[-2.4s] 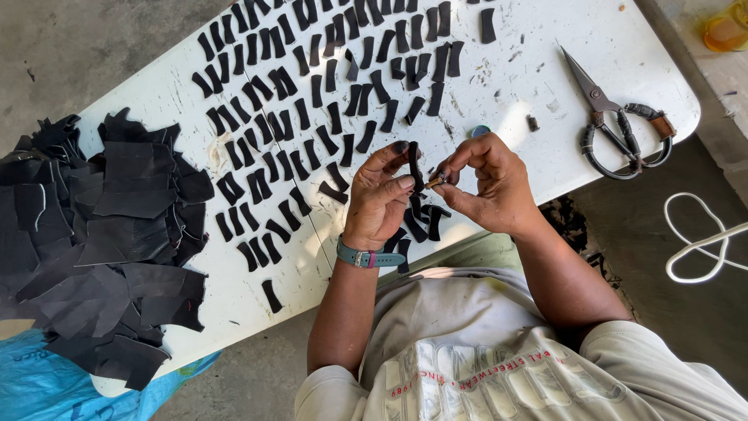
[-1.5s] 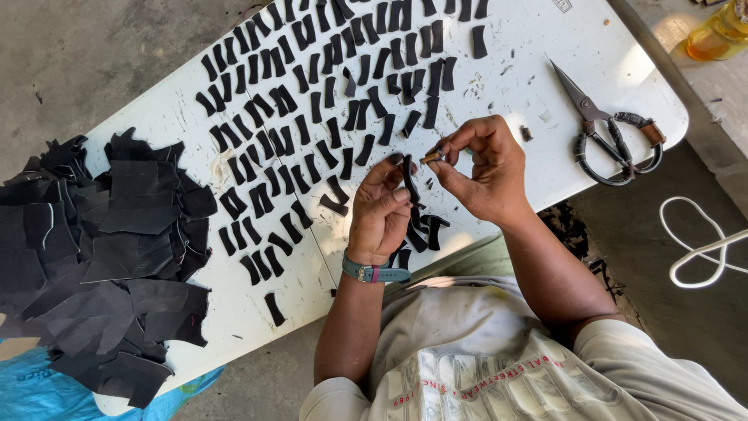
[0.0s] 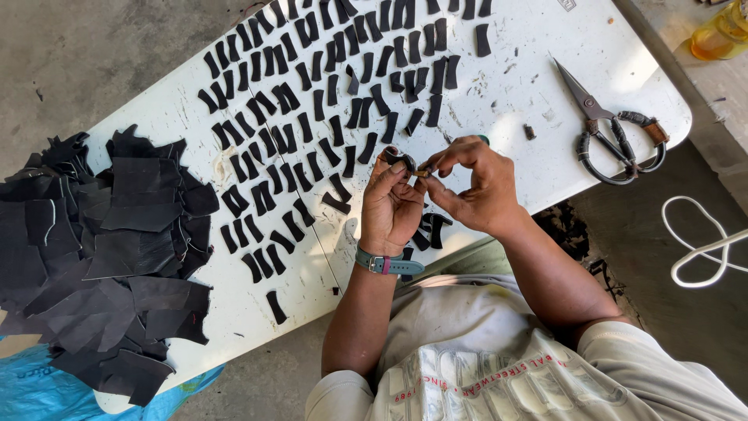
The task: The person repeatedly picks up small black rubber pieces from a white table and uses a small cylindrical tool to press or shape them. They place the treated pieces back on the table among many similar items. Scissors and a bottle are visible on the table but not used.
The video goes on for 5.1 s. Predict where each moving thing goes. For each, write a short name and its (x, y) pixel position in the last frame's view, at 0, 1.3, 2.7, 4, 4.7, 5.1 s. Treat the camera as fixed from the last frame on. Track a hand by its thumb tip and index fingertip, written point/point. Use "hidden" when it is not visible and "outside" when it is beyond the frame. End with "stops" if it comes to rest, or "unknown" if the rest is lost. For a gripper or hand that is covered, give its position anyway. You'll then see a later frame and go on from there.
small cylindrical metal tool: (425, 172) (440, 170) (429, 144) (432, 164) (545, 85) (605, 6)
small black rubber strip: (402, 161) (414, 161) (416, 168) (408, 152) (476, 68) outside
left hand: (399, 166)/(392, 153) (405, 169)/(399, 147) (408, 180)/(402, 154) (405, 159)/(399, 145) (480, 68)/(453, 22) outside
right hand: (425, 179)/(449, 163) (448, 181)/(451, 169) (430, 152)/(454, 126) (435, 173)/(456, 155) (541, 97)/(578, 74) (597, 19)/outside

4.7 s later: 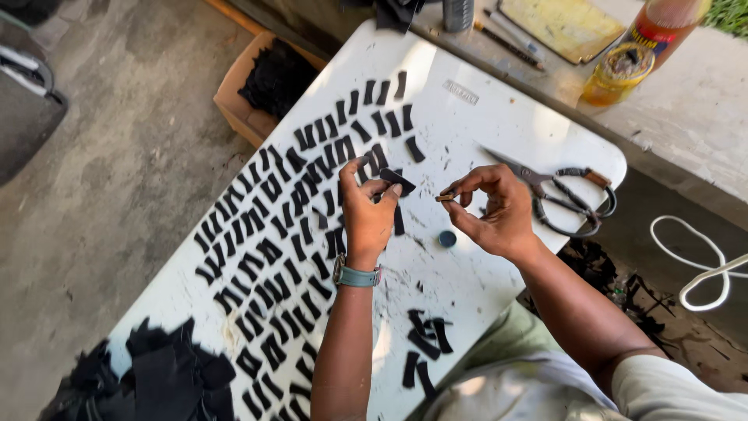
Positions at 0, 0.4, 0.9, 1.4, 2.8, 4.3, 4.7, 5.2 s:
small cylindrical metal tool: (446, 198) (474, 120) (468, 112) (464, 124) (397, 42) hidden hidden hidden
small black rubber strip: (397, 182) (415, 89) (416, 76) (400, 78) stops
small black rubber strip: (401, 84) (401, 84) (401, 84) (401, 84) hidden (368, 70) (368, 63) (382, 76)
left hand: (397, 187)/(363, 160) (414, 91)/(395, 59) (413, 75)/(402, 44) (397, 106)/(400, 95) (359, 41)/(351, 48) (369, 97)/(389, 86) (366, 100)/(385, 88) (345, 171)/(336, 176)
right hand: (448, 206)/(467, 185) (473, 129)/(492, 100) (469, 120)/(483, 92) (463, 132)/(478, 107) (396, 43)/(401, 31) (384, 47)/(386, 46) (383, 43)/(385, 42) (386, 36)/(393, 41)

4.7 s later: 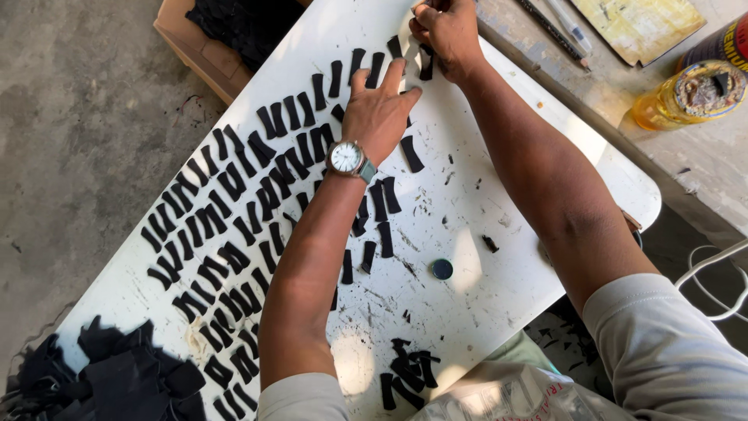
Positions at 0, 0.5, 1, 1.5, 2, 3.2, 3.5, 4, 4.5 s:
small cylindrical metal tool: hidden hidden hidden (453, 306) (451, 326) (445, 306) (435, 346) outside (406, 415)
small black rubber strip: hidden hidden hidden (413, 396) (397, 374) (386, 373) (380, 380) (381, 400) (374, 387)
small black rubber strip: (395, 49) (413, 69) (413, 69) (413, 69) (413, 69) (413, 69) hidden hidden hidden
left hand: (388, 106)/(415, 88) (356, 221)/(345, 223) (383, 324)/(373, 317) (415, 397)/(409, 386) (401, 381)/(391, 366) (383, 378)/(378, 365) (384, 385)/(381, 373) (390, 400)/(369, 398) (381, 392)/(359, 389)
right hand: (419, 9)/(423, 9) (425, 1)/(434, 11) (449, 131)/(455, 140) (457, 309)/(456, 305) (456, 329)/(452, 320) (449, 307)/(442, 302) (442, 351)/(438, 344) outside (417, 416)/(416, 406)

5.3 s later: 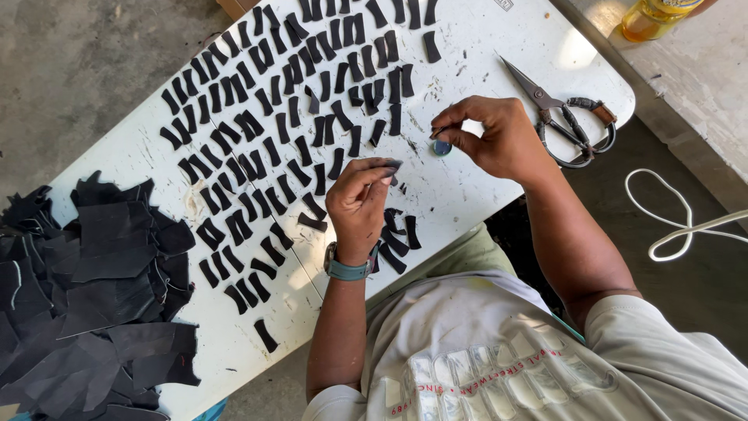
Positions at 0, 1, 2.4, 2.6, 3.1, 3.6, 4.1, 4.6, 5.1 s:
small cylindrical metal tool: (437, 132) (431, 161) (417, 142) (412, 157) (441, 179) (433, 194) (435, 201) (438, 192) (438, 187)
small black rubber strip: (390, 167) (392, 156) (401, 162) (399, 159) (400, 154) (408, 159) (401, 158) (398, 162) (394, 158)
left hand: (389, 175)/(390, 168) (392, 175)/(381, 152) (399, 182)/(389, 153) (396, 177)/(385, 149) (403, 157)/(383, 134) (412, 163)/(386, 138) (401, 161)/(373, 141) (402, 165)/(380, 146) (394, 163)/(373, 146)
right hand: (438, 141)/(436, 125) (439, 168)/(438, 154) (421, 151)/(435, 131) (417, 165)/(427, 143) (444, 190)/(436, 161) (438, 206)/(422, 173) (441, 209)/(420, 169) (443, 202)/(418, 157) (442, 198)/(417, 158)

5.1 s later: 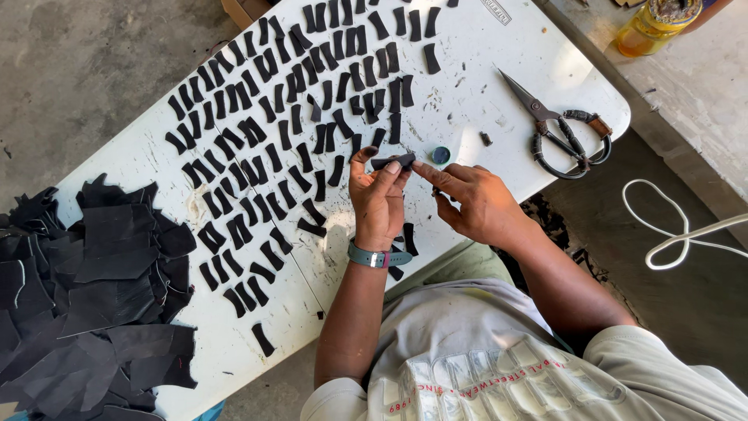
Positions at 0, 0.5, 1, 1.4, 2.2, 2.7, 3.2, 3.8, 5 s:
small cylindrical metal tool: (437, 191) (444, 182) (431, 168) (432, 162) (433, 174) (442, 168) (435, 183) (438, 159) (432, 190)
small black rubber strip: (394, 161) (399, 171) (411, 179) (414, 174) (411, 173) (408, 172) (416, 174) (421, 181) (414, 173)
left hand: (394, 165)/(374, 149) (408, 176)/(383, 151) (416, 181)/(389, 153) (416, 178)/(389, 154) (413, 178)/(386, 157) (407, 181)/(401, 165) (411, 188)/(406, 154) (417, 194)/(411, 159) (410, 187)/(402, 152)
right hand: (441, 202)/(417, 162) (449, 190)/(430, 145) (440, 173)/(434, 126) (435, 172)/(428, 133) (434, 178)/(434, 151) (445, 175)/(445, 167) (440, 194)/(448, 169) (439, 165)/(465, 142) (437, 199)/(455, 171)

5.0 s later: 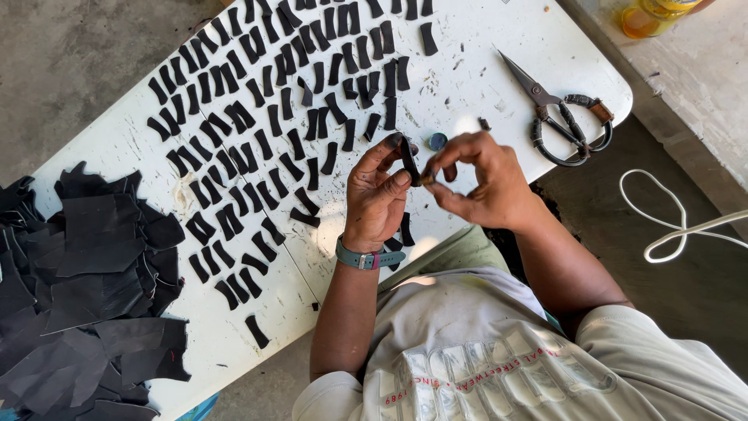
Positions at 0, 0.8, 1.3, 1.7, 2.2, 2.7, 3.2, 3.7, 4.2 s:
small cylindrical metal tool: (428, 179) (419, 159) (428, 161) (424, 165) (432, 151) (472, 126) (475, 128) (450, 153) (441, 157)
small black rubber strip: (409, 161) (406, 164) (414, 170) (407, 164) (411, 172) (406, 68) (414, 41) hidden hidden
left hand: (405, 176)/(396, 139) (403, 180)/(393, 143) (404, 168)/(393, 142) (402, 164)/(390, 141) (412, 170)/(397, 144) (416, 67)/(411, 50) (419, 43)/(411, 4) (384, 167)/(380, 156) (413, 214)/(404, 206)
right hand: (433, 189)/(452, 159) (422, 168)/(444, 141) (433, 169)/(454, 142) (429, 173)/(451, 145) (436, 161)/(456, 134) (472, 135)/(493, 110) (476, 136)/(488, 115) (447, 157)/(450, 149) (440, 163)/(440, 154)

